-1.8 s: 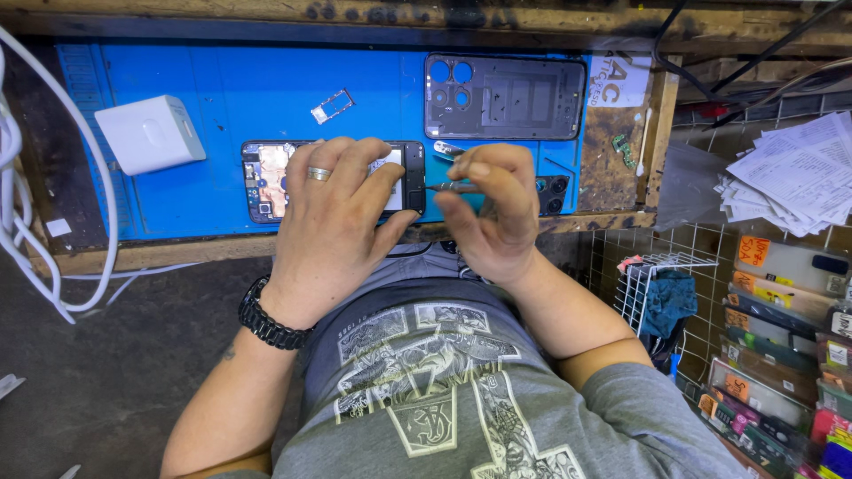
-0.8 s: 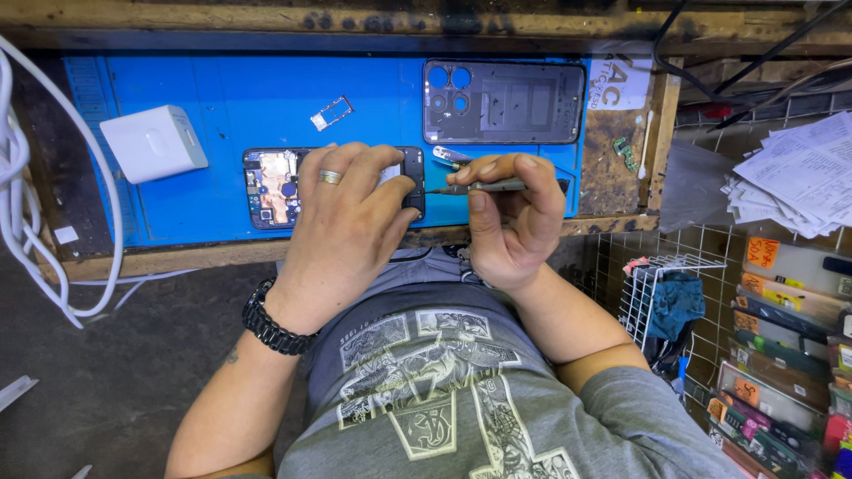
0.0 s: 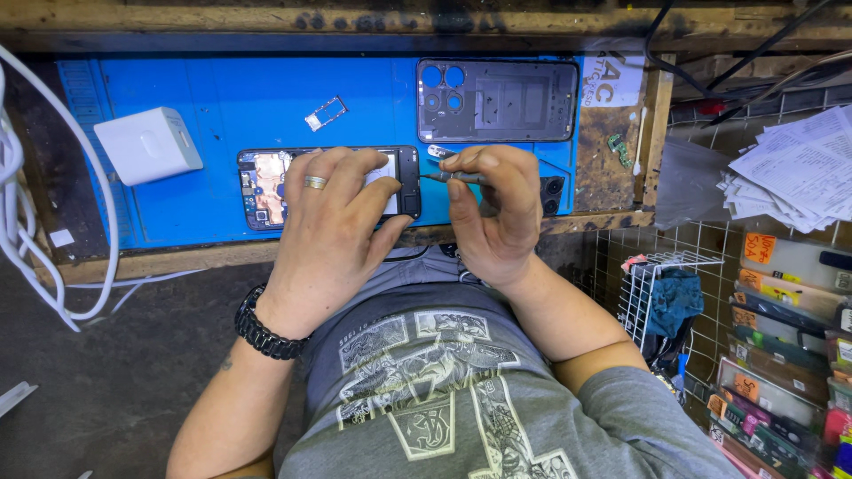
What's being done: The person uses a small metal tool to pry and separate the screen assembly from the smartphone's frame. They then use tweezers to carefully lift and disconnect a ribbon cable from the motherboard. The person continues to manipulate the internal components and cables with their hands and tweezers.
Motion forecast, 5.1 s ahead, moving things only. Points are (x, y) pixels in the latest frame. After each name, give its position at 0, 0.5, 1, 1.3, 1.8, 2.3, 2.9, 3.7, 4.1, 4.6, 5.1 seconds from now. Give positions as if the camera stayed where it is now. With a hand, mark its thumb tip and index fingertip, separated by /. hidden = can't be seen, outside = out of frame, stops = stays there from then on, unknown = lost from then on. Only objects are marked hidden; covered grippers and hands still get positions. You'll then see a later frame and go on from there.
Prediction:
small silver screwdriver: (471, 178) (463, 173) (463, 173) (459, 176) (475, 176) (470, 207) (465, 208) (455, 213) stops
right hand: (452, 184)/(483, 159) (442, 180)/(453, 150) (435, 194)/(451, 156) (434, 180)/(445, 151) (472, 190)/(509, 157) (462, 214)/(497, 187) (458, 213)/(475, 192) (425, 221)/(436, 210) (434, 218)/(435, 203) (439, 211)/(446, 192) (440, 218)/(450, 204)

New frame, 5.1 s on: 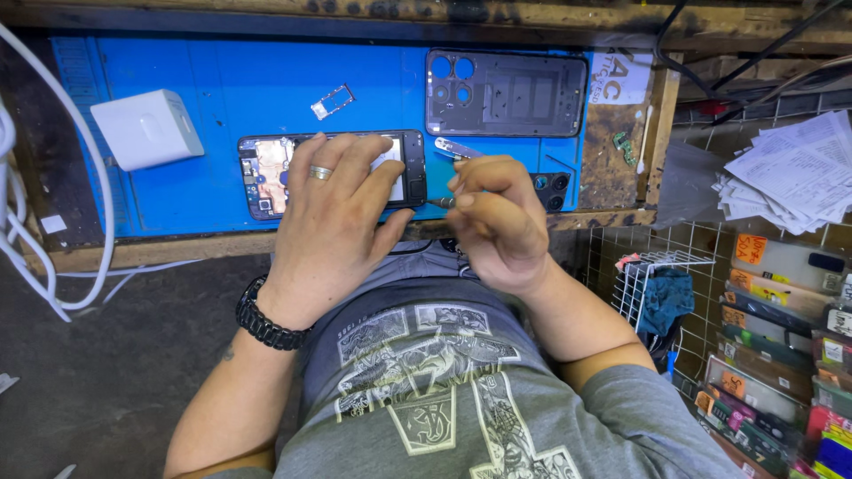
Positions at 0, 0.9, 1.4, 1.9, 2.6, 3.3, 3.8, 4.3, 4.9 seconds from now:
small silver screwdriver: (466, 204) (463, 205) (466, 202) (468, 200) (466, 201) (481, 199) (477, 203) (469, 205) (447, 214)
right hand: (446, 211)/(460, 196) (447, 214)/(457, 200) (444, 212)/(461, 190) (452, 214)/(469, 186) (453, 211)/(473, 194) (471, 207)/(527, 183) (459, 212)/(507, 188) (448, 213)/(487, 193) (415, 228)/(424, 214)

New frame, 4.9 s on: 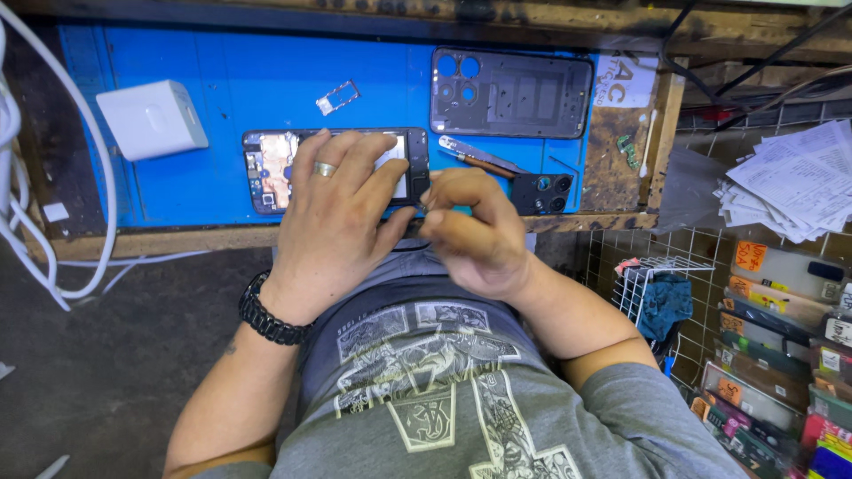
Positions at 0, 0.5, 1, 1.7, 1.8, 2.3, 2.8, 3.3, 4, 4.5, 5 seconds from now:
right hand: (418, 226)/(428, 212) (433, 219)/(440, 203) (430, 226)/(436, 209) (431, 225)/(443, 209) (434, 216)/(443, 201) (435, 217)/(444, 208) (428, 233)/(440, 216) (428, 224)/(435, 214) (432, 213)/(439, 200) (423, 230)/(436, 220) (427, 235)/(441, 220)

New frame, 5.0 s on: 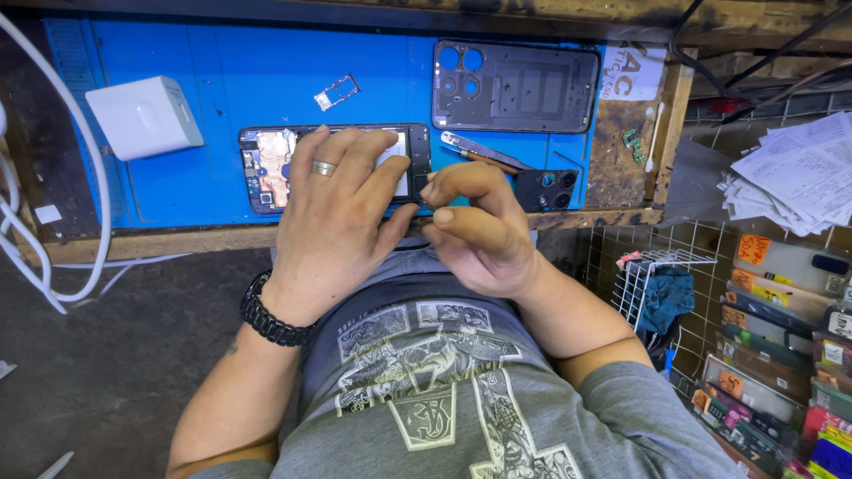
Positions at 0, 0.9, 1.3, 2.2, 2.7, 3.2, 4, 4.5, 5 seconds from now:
right hand: (429, 230)/(443, 215) (436, 215)/(450, 206) (427, 234)/(436, 224) (429, 217)/(432, 210) (429, 220)/(442, 212) (438, 219)/(438, 213) (431, 220)/(448, 207) (438, 211)/(448, 201) (434, 222)/(449, 211)

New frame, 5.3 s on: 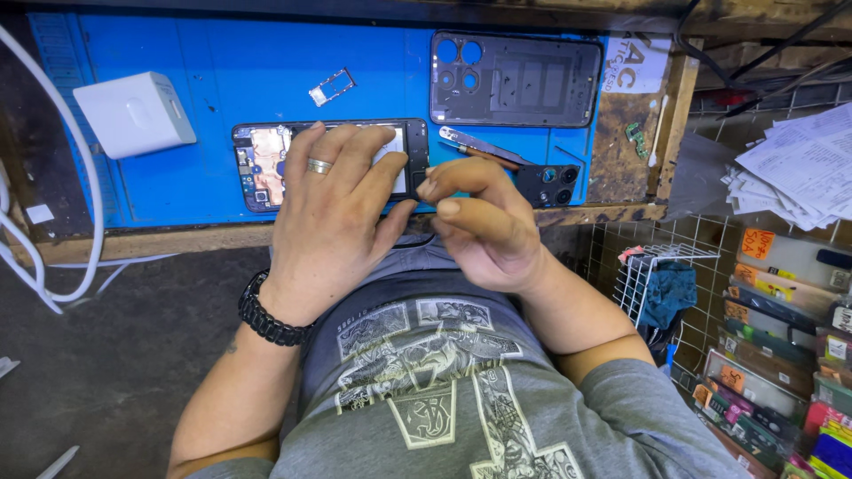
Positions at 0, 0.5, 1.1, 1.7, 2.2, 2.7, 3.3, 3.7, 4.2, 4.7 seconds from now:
small silver screwdriver: (445, 204) (445, 205) (446, 204) (447, 201) (447, 202) (453, 203) (484, 191) (493, 189) (489, 192) (471, 195)
left hand: (407, 209)/(401, 158) (407, 208)/(403, 159) (409, 209)/(403, 160) (410, 206)/(404, 158) (409, 208)/(403, 158) (409, 208)/(403, 157) (409, 209)/(400, 158) (410, 208)/(402, 179) (411, 210)/(406, 191) (407, 210)/(404, 176)
right hand: (431, 221)/(446, 209) (429, 213)/(441, 207) (432, 219)/(446, 207) (435, 212)/(444, 202) (432, 212)/(443, 204) (434, 217)/(454, 201) (469, 198)/(505, 171) (486, 196)/(534, 167) (478, 198)/(526, 169) (453, 204)/(477, 190)

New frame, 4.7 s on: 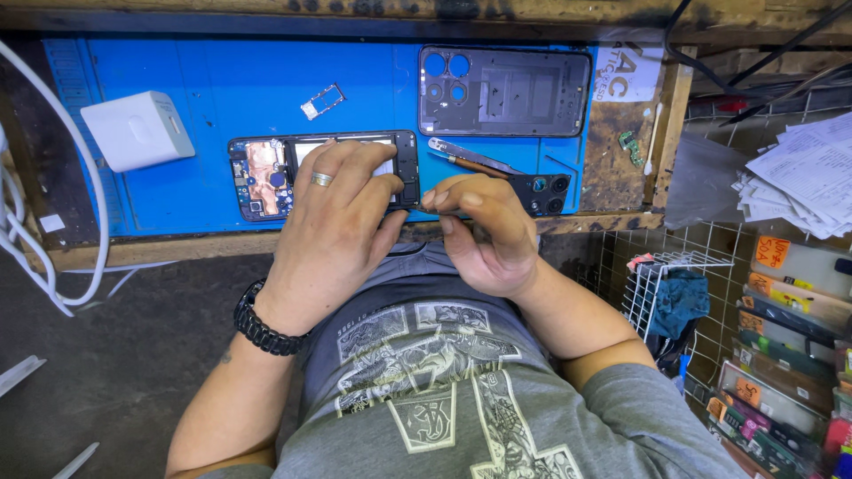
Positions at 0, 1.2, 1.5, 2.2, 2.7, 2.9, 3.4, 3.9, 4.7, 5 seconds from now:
opened black smartphone: (325, 174) (327, 178) (328, 180) (330, 179) (327, 179) (321, 177) (312, 167) (322, 163) (306, 168) (310, 168)
small silver screwdriver: (461, 205) (430, 220) (432, 222) (437, 214) (467, 206) (487, 185) (472, 188) (460, 190) stops
orange-handled metal pry blade: (469, 165) (469, 165) (469, 165) (469, 165) (469, 165) (469, 165) (469, 165) (469, 165) (496, 145) (462, 151)
left hand: (400, 220)/(395, 188) (378, 222)/(363, 165) (379, 222)/(364, 165) (382, 221)/(368, 163) (379, 219)/(367, 152) (379, 217)/(368, 140) (372, 170)/(347, 134) (371, 167)/(355, 130) (358, 190)/(346, 121) (367, 197)/(353, 127)
right hand: (445, 213)/(462, 200) (423, 239)/(412, 230) (432, 233)/(422, 225) (421, 228)/(425, 209) (464, 210)/(467, 197) (480, 192)/(518, 149) (451, 174)/(435, 126) (504, 156)/(508, 133) (505, 156)/(502, 139) (481, 167)/(455, 133)

